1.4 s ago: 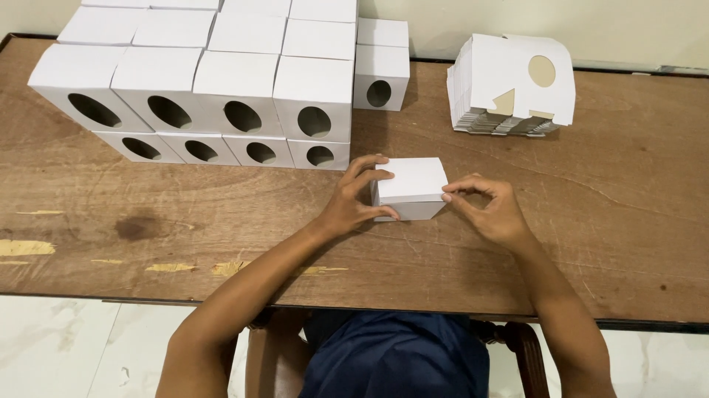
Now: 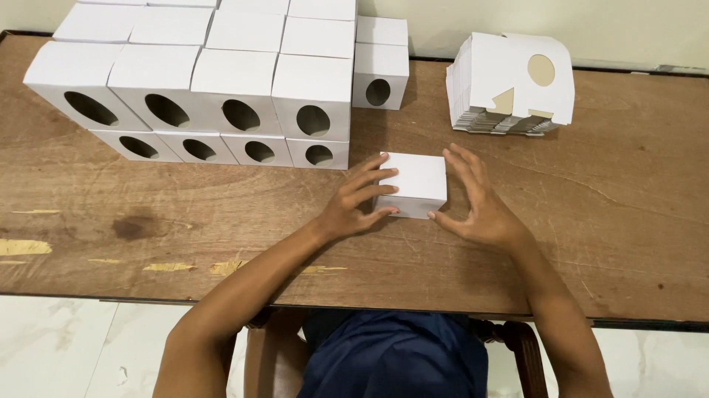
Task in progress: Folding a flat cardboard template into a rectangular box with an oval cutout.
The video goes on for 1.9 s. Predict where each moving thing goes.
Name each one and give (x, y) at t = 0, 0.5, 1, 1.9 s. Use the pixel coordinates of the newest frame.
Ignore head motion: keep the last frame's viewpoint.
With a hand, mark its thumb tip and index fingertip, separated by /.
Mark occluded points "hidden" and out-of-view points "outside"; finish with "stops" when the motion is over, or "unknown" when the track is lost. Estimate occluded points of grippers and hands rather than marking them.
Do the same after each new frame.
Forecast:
white cardboard box with oval cutout: (411, 185) (417, 166) (402, 163) (394, 133)
left hand: (399, 208)/(399, 191) (401, 205)/(400, 182) (379, 190)/(363, 176) (398, 197)/(376, 156)
right hand: (432, 220)/(441, 156) (420, 203)/(440, 167) (418, 207)/(422, 172) (411, 171)/(416, 132)

